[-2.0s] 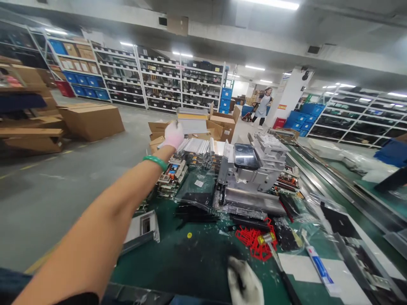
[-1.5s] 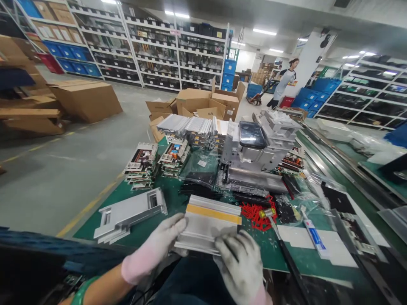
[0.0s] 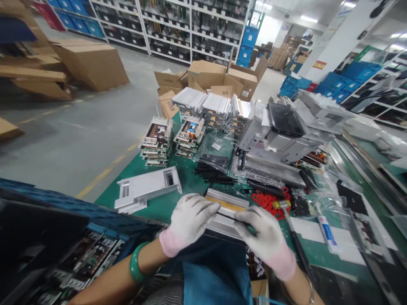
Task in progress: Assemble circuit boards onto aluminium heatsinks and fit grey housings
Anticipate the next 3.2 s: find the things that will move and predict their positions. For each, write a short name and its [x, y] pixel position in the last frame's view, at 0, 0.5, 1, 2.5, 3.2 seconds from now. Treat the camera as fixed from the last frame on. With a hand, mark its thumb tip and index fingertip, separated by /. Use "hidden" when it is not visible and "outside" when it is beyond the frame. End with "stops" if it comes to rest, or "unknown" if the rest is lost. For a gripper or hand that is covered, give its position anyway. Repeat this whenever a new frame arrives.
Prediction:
thin black rod: [228, 216] [239, 220] [238, 209] [251, 226] [239, 223]
left hand: [215, 216]/[221, 210] [229, 237]/[229, 231] [227, 234]/[227, 232] [225, 230]/[227, 229] [226, 230]/[228, 229]
right hand: [237, 220]/[236, 220] [253, 230]/[246, 226] [253, 221]/[241, 217] [275, 244]/[261, 237] [246, 232]/[247, 227]

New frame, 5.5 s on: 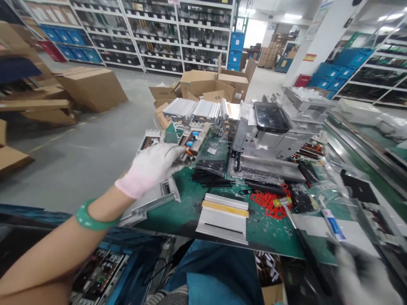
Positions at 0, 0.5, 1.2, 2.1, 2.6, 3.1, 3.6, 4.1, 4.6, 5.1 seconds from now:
aluminium heatsink with yellow tape: [223, 219] [223, 219] [223, 219] [223, 219] [223, 219] [223, 219] [223, 219] [223, 219] [225, 211] [224, 211]
circuit board with blue capacitors: [192, 141] [250, 212] [250, 214] [250, 219] [235, 226] [234, 236] [230, 221] [225, 230] [223, 221] [222, 222]
left hand: [182, 163]/[183, 151] [233, 232]/[230, 214] [229, 232]/[232, 217] [236, 235]/[233, 217] [205, 228]/[220, 227] [208, 239]/[220, 242] [213, 233]/[209, 207] [207, 261]/[209, 214] [207, 240]/[210, 212] [208, 239]/[209, 216]
right hand: [332, 248]/[337, 251] [245, 239]/[242, 237] [245, 232]/[243, 229] [241, 233]/[250, 235] [287, 243]/[285, 237] [254, 243]/[252, 222] [252, 236]/[259, 223] [248, 233]/[248, 220] [243, 223]/[243, 211] [239, 223]/[244, 211]

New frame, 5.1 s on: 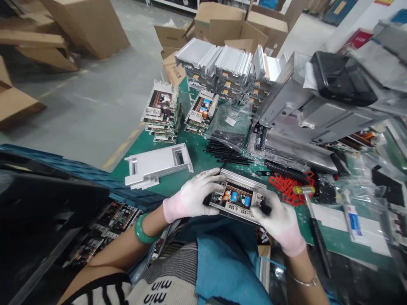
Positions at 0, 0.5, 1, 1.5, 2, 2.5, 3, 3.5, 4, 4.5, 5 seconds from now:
aluminium heatsink with yellow tape: [240, 191] [242, 191] [244, 191] [244, 192] [246, 191] [245, 189] [241, 195] [241, 198] stops
circuit board with blue capacitors: [237, 200] [237, 201] [237, 199] [236, 199] [240, 198] [240, 197] [236, 205] [236, 208] stops
black clip strip: hidden hidden hidden hidden hidden [293, 172] [283, 168] [272, 177] [271, 214] [265, 209] [245, 199]
left hand: [220, 214]/[222, 192] [222, 211]/[222, 194] [222, 208]/[222, 194] [221, 209]/[220, 193] [241, 218]/[251, 197] [243, 217]/[248, 194] [238, 226]/[244, 202] [237, 228]/[243, 205] [238, 229]/[244, 206] [237, 235]/[243, 207] [238, 234]/[243, 207]
right hand: [254, 203]/[259, 192] [251, 220]/[260, 193] [250, 219]/[261, 194] [249, 219]/[260, 194] [251, 223]/[261, 193] [288, 174]/[290, 177] [293, 179]/[288, 169] [280, 184]/[278, 177] [282, 217]/[275, 216] [282, 215]/[281, 212] [261, 207]/[262, 209]

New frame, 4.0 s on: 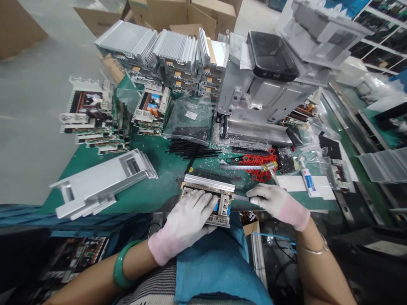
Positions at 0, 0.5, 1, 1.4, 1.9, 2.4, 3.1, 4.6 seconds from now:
aluminium heatsink with yellow tape: [208, 193] [208, 195] [209, 194] [209, 195] [209, 194] [209, 194] [214, 199] [257, 137]
circuit board with blue capacitors: [209, 204] [209, 207] [209, 206] [209, 207] [209, 206] [209, 206] [215, 212] [256, 133]
black clip strip: [243, 198] [238, 195] [217, 192] [212, 191] [210, 189] [210, 191] [214, 197] hidden
left hand: [215, 222]/[217, 199] [215, 228]/[216, 200] [216, 227]/[217, 200] [215, 228]/[217, 200] [216, 228]/[217, 201] [215, 229]/[217, 200] [222, 234]/[223, 206] [262, 140]/[252, 128]
right hand: [251, 199]/[247, 199] [252, 196]/[252, 194] [233, 195]/[234, 196] [233, 195]/[235, 197] [232, 196]/[234, 198] [239, 199]/[241, 203] [229, 230]/[221, 216] [275, 144]/[264, 144]

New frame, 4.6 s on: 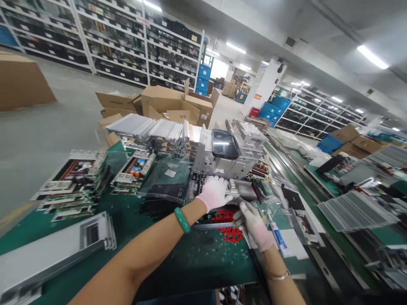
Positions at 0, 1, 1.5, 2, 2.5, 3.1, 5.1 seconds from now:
aluminium heatsink with yellow tape: [228, 195] [219, 192] [256, 208] [188, 256] [184, 252] stops
circuit board with blue capacitors: [226, 191] [217, 189] [253, 206] [181, 271] stops
black clip strip: hidden hidden hidden [192, 247] hidden hidden [185, 242]
stack of grey housings: [54, 252] [54, 252] [54, 261] [65, 252] [133, 240] [137, 239] hidden
left hand: [232, 197]/[224, 186] [166, 263]/[170, 222] outside/[10, 254] [39, 282]/[23, 242] outside/[111, 214] outside/[111, 215] unknown
right hand: [241, 201]/[235, 201] [225, 201]/[222, 190] [253, 223]/[254, 211] [180, 298]/[173, 286] [150, 254]/[153, 207] [139, 282]/[156, 220] [264, 200]/[262, 199]

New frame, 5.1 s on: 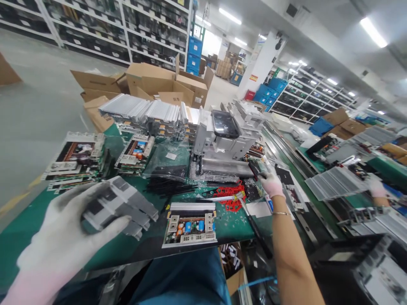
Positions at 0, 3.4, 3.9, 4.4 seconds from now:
red-handled pliers: [258, 170] [280, 165] [202, 225] [157, 217]
right hand: [259, 177]/[257, 176] [281, 159]/[273, 157] [206, 229]/[195, 209] [162, 225]/[160, 212]

